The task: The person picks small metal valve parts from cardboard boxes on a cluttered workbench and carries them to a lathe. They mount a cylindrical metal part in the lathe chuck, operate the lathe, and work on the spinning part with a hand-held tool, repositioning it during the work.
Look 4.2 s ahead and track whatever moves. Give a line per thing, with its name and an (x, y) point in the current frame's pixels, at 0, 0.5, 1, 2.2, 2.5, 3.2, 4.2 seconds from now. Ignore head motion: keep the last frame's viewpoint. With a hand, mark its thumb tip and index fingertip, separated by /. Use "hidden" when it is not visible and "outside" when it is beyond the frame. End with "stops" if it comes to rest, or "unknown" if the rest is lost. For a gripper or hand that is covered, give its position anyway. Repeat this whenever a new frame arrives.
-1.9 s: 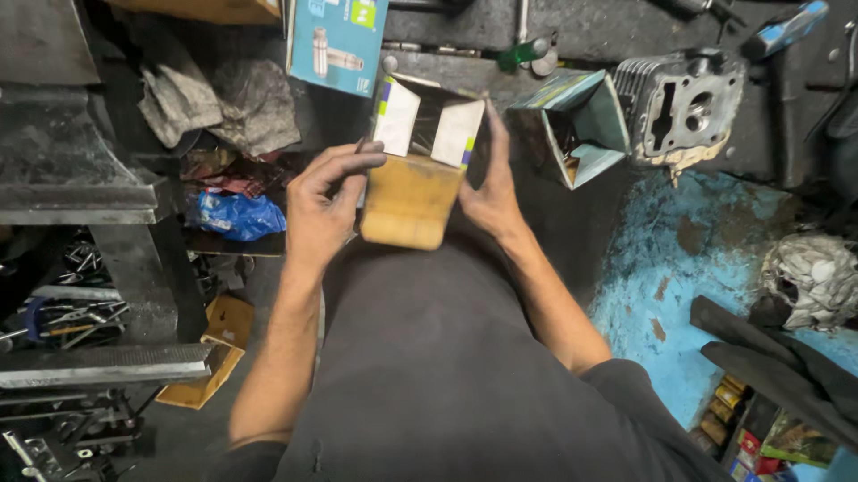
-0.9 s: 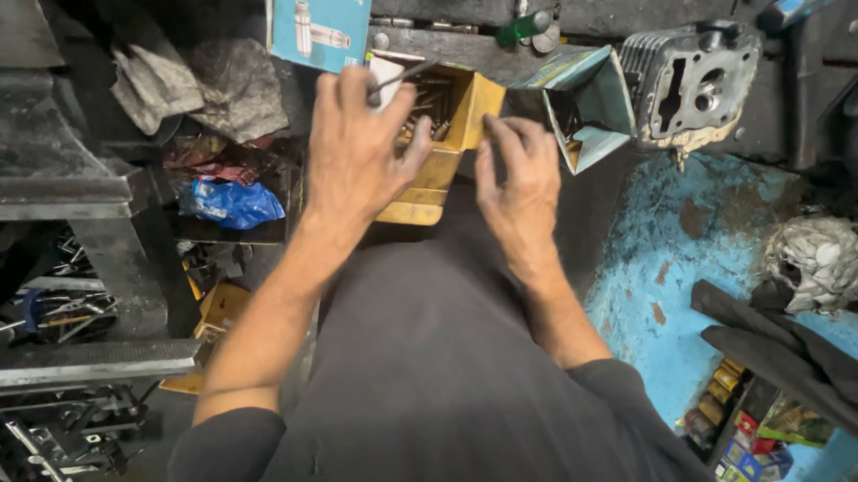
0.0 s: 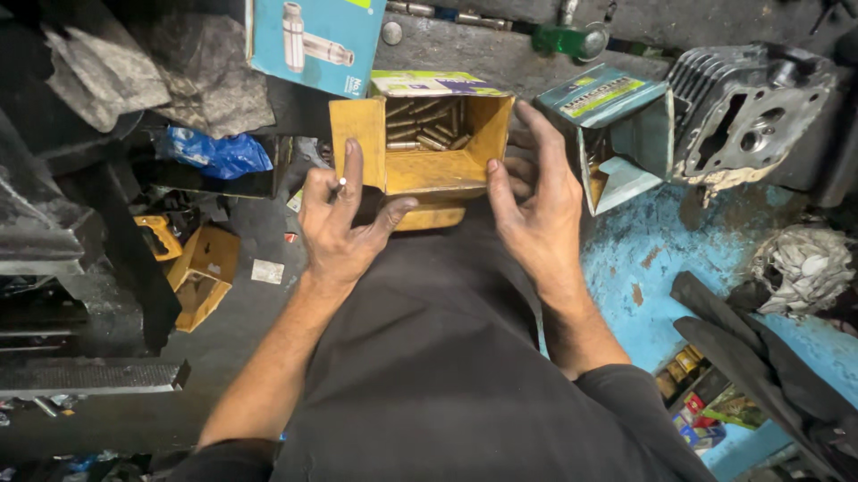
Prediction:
yellow cardboard box of valve guides: (432, 138) (452, 133) (459, 135) (434, 121) (437, 118) (435, 127) (435, 127)
long-stemmed engine valve: (342, 182) (368, 183) (371, 182) (343, 143) (342, 136) (302, 153) (383, 355)
small metal valve guide: hidden hidden hidden hidden hidden (462, 207) (440, 300)
left hand: (416, 204)/(354, 142) (433, 199)/(386, 139) (439, 198)/(396, 141) (420, 179)/(368, 110) (413, 169)/(363, 103) (336, 219)/(359, 207) (352, 420)/(352, 401)
right hand: (494, 160)/(525, 103) (515, 148)/(529, 105) (481, 170)/(457, 139) (450, 135)/(435, 120) (424, 116)/(428, 115) (467, 239)/(469, 158) (430, 326)/(440, 280)

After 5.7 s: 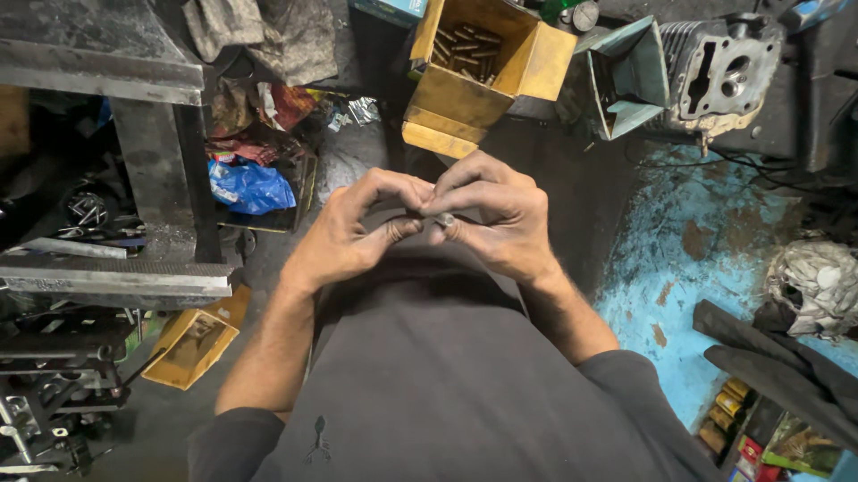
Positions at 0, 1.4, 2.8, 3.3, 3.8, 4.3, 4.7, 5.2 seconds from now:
long-stemmed engine valve: (425, 220) (427, 187) (492, 87) (589, 79) (545, 85) (535, 72) (576, 86) hidden
small metal valve guide: (444, 220) (357, 139) hidden (484, 46) hidden hidden hidden hidden
small metal valve guide: hidden hidden hidden hidden hidden hidden (532, 44) (516, 109)
left hand: (415, 225)/(412, 199) (355, 151)/(374, 131) (389, 431)/(414, 414) (474, 63)/(493, 24) (450, 67)/(454, 60) (458, 80)/(459, 86) (518, 67)/(512, 40) (504, 98)/(506, 78)
right hand: (436, 224)/(431, 205) (457, 223)/(458, 223) (474, 86)/(480, 70) (583, 89)/(606, 72) (547, 98)/(564, 76) (542, 82)/(552, 65) (583, 84)/(598, 61) (510, 125)/(527, 107)

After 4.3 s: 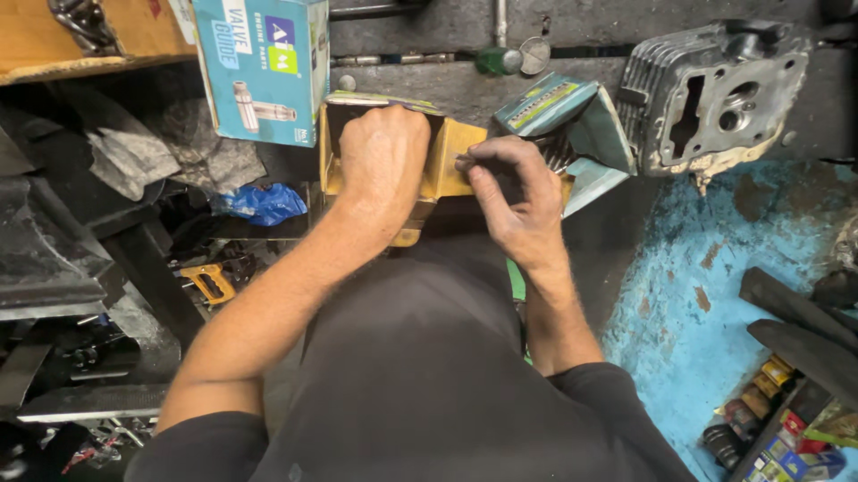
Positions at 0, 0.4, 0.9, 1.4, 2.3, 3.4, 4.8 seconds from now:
long-stemmed engine valve: (464, 161) (499, 193) hidden hidden (433, 273) (416, 320) hidden
small metal valve guide: hidden (430, 176) (415, 259) (400, 293) (344, 233) (376, 312) hidden
left hand: (401, 141)/(404, 147) (415, 207)/(406, 173) (386, 273)/(387, 249) (372, 309)/(367, 287) (319, 235)/(347, 226) (336, 310)/(371, 306) outside
right hand: (475, 168)/(480, 153) (505, 193)/(524, 161) (424, 253)/(436, 240) (410, 298)/(427, 272) (445, 331)/(439, 245) (437, 356)/(446, 330) (373, 271)/(361, 275)

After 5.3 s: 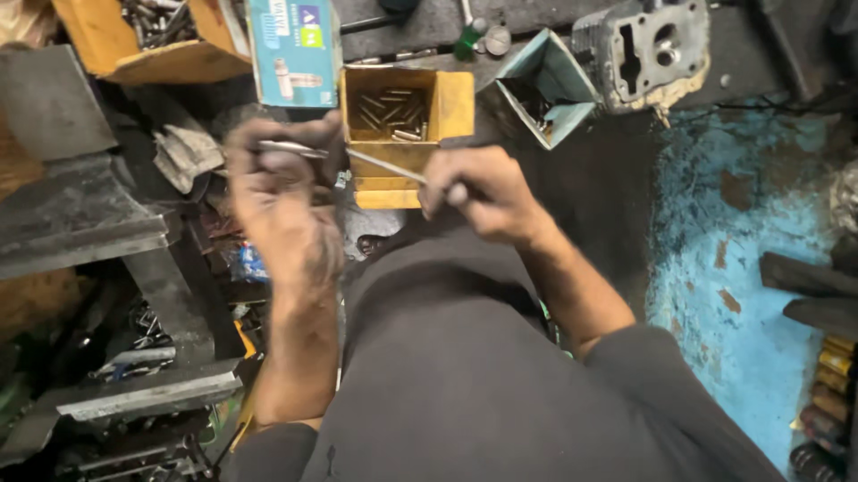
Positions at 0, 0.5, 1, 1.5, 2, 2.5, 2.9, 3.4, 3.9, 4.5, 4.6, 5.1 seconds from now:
worn open teal cardboard box: (543, 90) (543, 90) (543, 90) (543, 90) (543, 90) (543, 90) (543, 90) (543, 90) (550, 45) outside outside outside
long-stemmed engine valve: (397, 170) (429, 187) (435, 189) (432, 133) hidden hidden hidden hidden hidden hidden hidden hidden
small metal valve guide: (292, 149) (351, 164) (380, 168) (385, 106) hidden hidden hidden hidden hidden hidden hidden hidden
left hand: (271, 143)/(277, 125) (345, 167)/(347, 148) (376, 165)/(392, 153) (383, 116)/(378, 102) (406, 65)/(418, 67) (611, 300)/(580, 232) (768, 418)/(727, 398) (523, 138)/(476, 139) (498, 77)/(482, 76) (471, 26)/(458, 20) outside (442, 56)/(432, 55)
right hand: (438, 186)/(436, 202) (472, 208)/(462, 215) (465, 216)/(462, 217) (452, 153)/(450, 162) (487, 125)/(469, 124) (542, 222)/(557, 201) (619, 145)/(602, 129) outside outside outside outside outside

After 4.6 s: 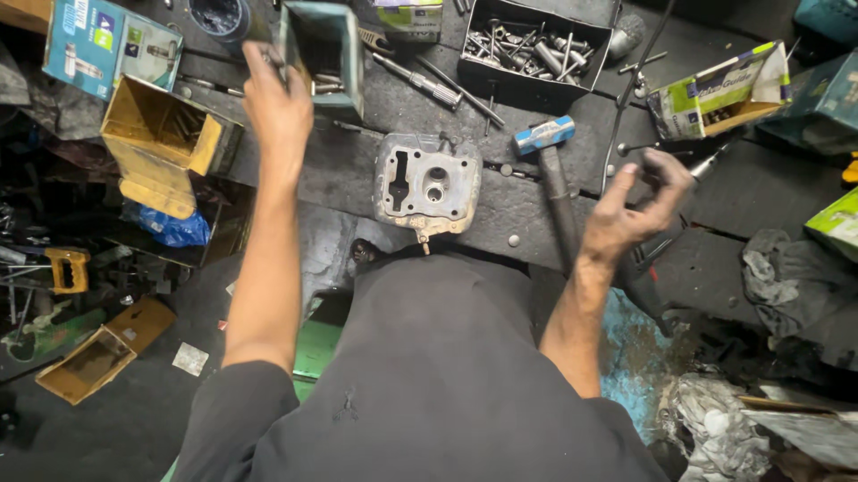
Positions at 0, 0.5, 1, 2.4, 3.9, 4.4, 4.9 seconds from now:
yellow cardboard box of valve guides: (161, 139) (161, 139) (161, 139) (258, 164) (208, 213) stops
worn open teal cardboard box: (322, 59) (313, 48) (313, 48) (357, 65) (206, 207) (248, 141) (254, 149)
left hand: (289, 66)/(271, 51) (211, 103)/(192, 98) (200, 181)/(194, 191) (293, 201)/(219, 171) (197, 217)/(176, 189) (228, 116)/(182, 89) (233, 128)/(187, 92)
right hand: (633, 169)/(648, 156) (548, 159)/(552, 151) (500, 161)/(499, 142) (373, 117)/(401, 6) (245, 211)/(242, 178) (277, 87)/(246, 102) (298, 106)/(271, 108)

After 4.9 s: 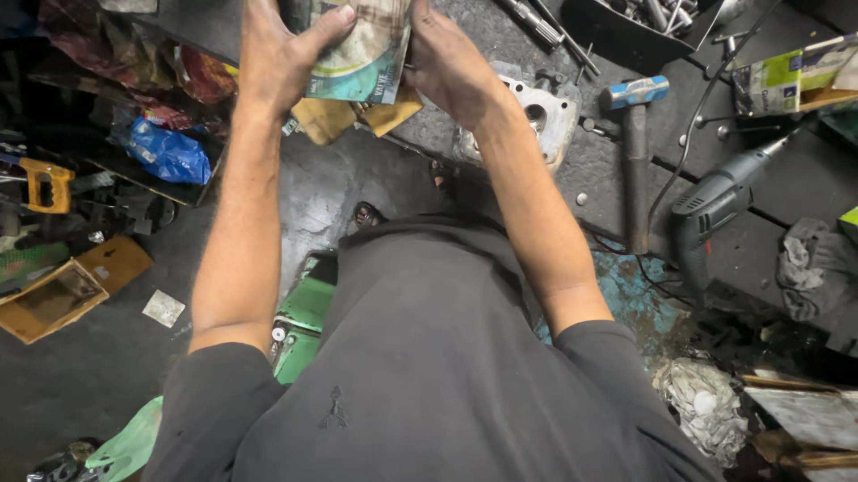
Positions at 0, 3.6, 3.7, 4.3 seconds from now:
worn open teal cardboard box: (355, 48) (219, 159) (240, 174) (132, 148)
left hand: (341, 18)/outside (178, 137)/(210, 104) (205, 151)/(235, 122) (175, 210)/(187, 216)
right hand: (419, 4)/(380, 5) (461, 74)/(461, 44) (458, 88)/(459, 61) (436, 170)/(433, 156)

